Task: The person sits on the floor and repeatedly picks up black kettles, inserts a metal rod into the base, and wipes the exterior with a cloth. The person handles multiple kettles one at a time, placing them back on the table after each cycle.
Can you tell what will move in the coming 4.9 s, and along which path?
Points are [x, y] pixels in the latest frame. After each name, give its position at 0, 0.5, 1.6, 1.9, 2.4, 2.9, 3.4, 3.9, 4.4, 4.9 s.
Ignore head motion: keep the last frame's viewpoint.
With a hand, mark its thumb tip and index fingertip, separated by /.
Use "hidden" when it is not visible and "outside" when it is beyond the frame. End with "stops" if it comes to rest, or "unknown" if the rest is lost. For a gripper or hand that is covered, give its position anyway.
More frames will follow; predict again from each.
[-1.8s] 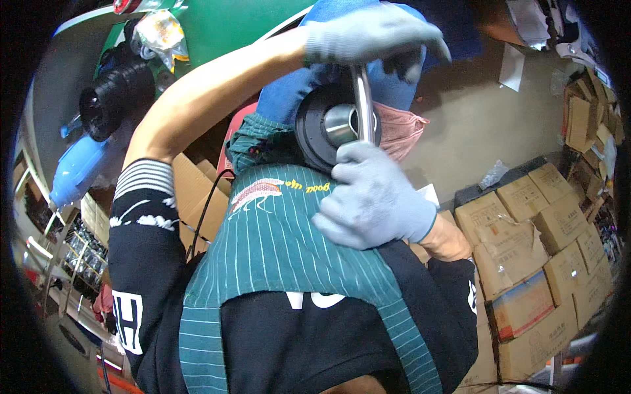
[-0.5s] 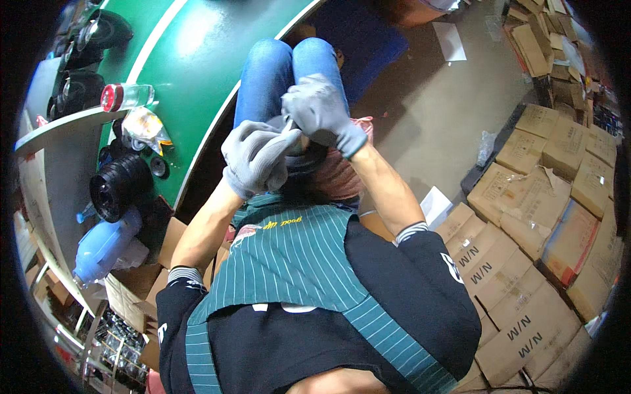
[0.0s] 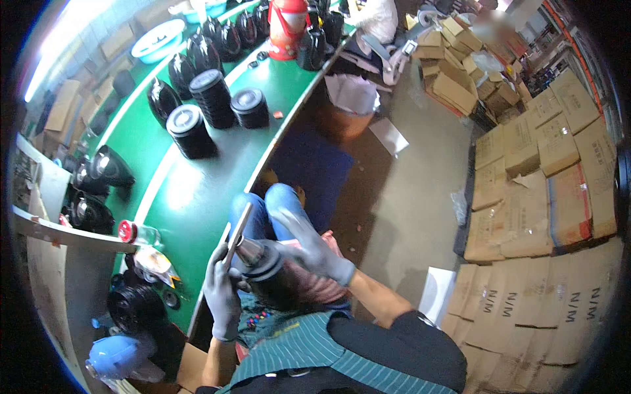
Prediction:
metal T-handle wrench: [240, 242] [173, 227] [181, 233] stops
black kettle: [271, 278] [274, 276] [142, 145] [147, 130] stops
black kettle: [111, 167] [111, 167] [111, 167] [111, 167] [109, 168] [163, 201] [230, 226] [207, 228] [199, 243] [211, 242]
round black base cap: [184, 120] [184, 120] [184, 120] [184, 120] [184, 120] [184, 120] [184, 120] [184, 120] [183, 121] [217, 211]
left hand: [218, 262]/[220, 246] [178, 238]/[167, 230] [144, 152]/[131, 140] [135, 129]/[122, 122] [108, 173]/[99, 165] [162, 237]/[158, 217] [180, 243]/[167, 222] [208, 244]/[201, 228] [211, 264]/[211, 249] [217, 262]/[221, 245]
right hand: [277, 249]/[276, 214] [270, 281]/[267, 247] [246, 197]/[228, 216] [242, 203]/[228, 223] [237, 204]/[224, 222] [196, 236]/[166, 210] [263, 247]/[258, 232] [227, 233]/[218, 218] [175, 137]/[181, 108] [230, 254]/[205, 202]

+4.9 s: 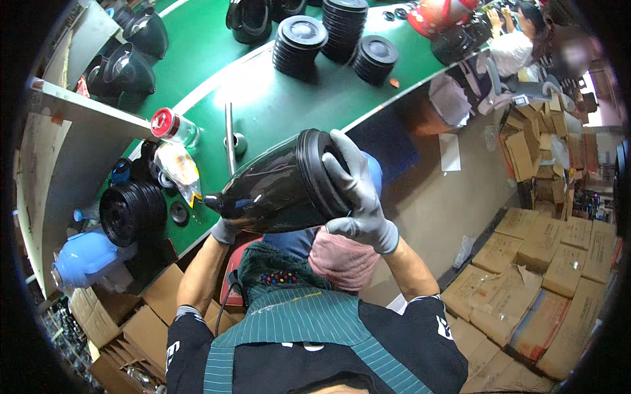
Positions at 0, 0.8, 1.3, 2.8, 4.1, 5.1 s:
black kettle: [276, 187] [316, 235] [298, 210] [331, 241] [386, 254] [371, 265]
round black base cap: [327, 175] [379, 248] [353, 213] [388, 249] hidden hidden
left hand: [262, 204]/[274, 185] [264, 201]/[270, 185] [258, 204]/[259, 184] [293, 221]/[304, 196] [352, 278]/[382, 234] [339, 307]/[362, 286]
right hand: [319, 235]/[318, 156] [379, 247]/[397, 196] [378, 278]/[408, 216] [389, 228]/[370, 201] [383, 236]/[389, 207] [400, 246]/[374, 227]

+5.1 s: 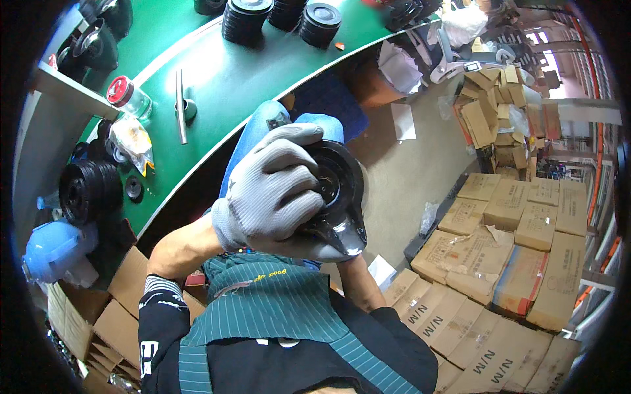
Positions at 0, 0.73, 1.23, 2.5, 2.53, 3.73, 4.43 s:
metal T-handle wrench: [183, 107] [183, 107] [219, 96] [314, 164] [300, 169] [289, 159] [292, 167]
black kettle: [325, 192] [276, 202] [273, 196] [271, 203] stops
left hand: [295, 237]/[315, 201] [242, 214]/[242, 183] [206, 118]/[207, 98] [324, 231]/[337, 195] [329, 230]/[342, 194] [255, 189]/[264, 156] [268, 198]/[267, 164]
right hand: [356, 185]/[327, 169] [273, 184]/[284, 153] [301, 156]/[315, 131] [309, 129]/[290, 120] [296, 128]/[275, 121] [315, 137]/[311, 121] [295, 133]/[280, 123]

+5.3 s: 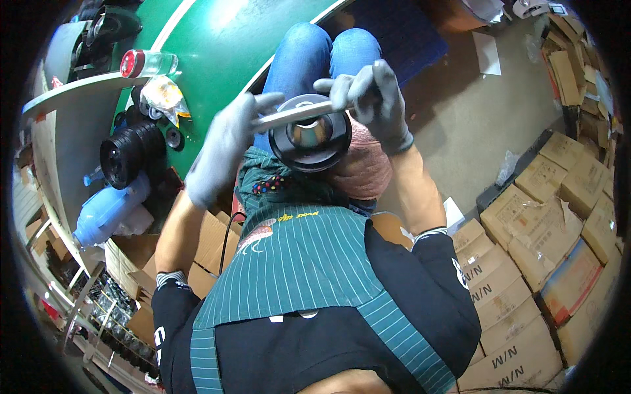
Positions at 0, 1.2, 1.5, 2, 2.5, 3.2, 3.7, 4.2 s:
metal T-handle wrench: [304, 116] [294, 140] [316, 110] [303, 114] [289, 112] [192, 57] [185, 58] [185, 58]
black kettle: [310, 144] [310, 144] [310, 144] [310, 144] [310, 144] [310, 128] [257, 59] outside
round black base cap: [310, 134] [309, 143] [318, 134] [317, 138] [305, 139] [299, 114] [289, 5] hidden
left hand: [250, 98]/[276, 101] [237, 18]/[256, 20] [324, 116]/[288, 110] [315, 126]/[280, 122] [284, 108]/[263, 110] [197, 68]/[193, 76] [237, 109]/[203, 92] outside
right hand: [374, 68]/[349, 104] [342, 24]/[268, 40] [336, 10]/[291, 17] [311, 89]/[318, 90] [308, 106]/[311, 77] [306, 157]/[323, 97] [315, 55]/[306, 37] [306, 35]/[273, 58]

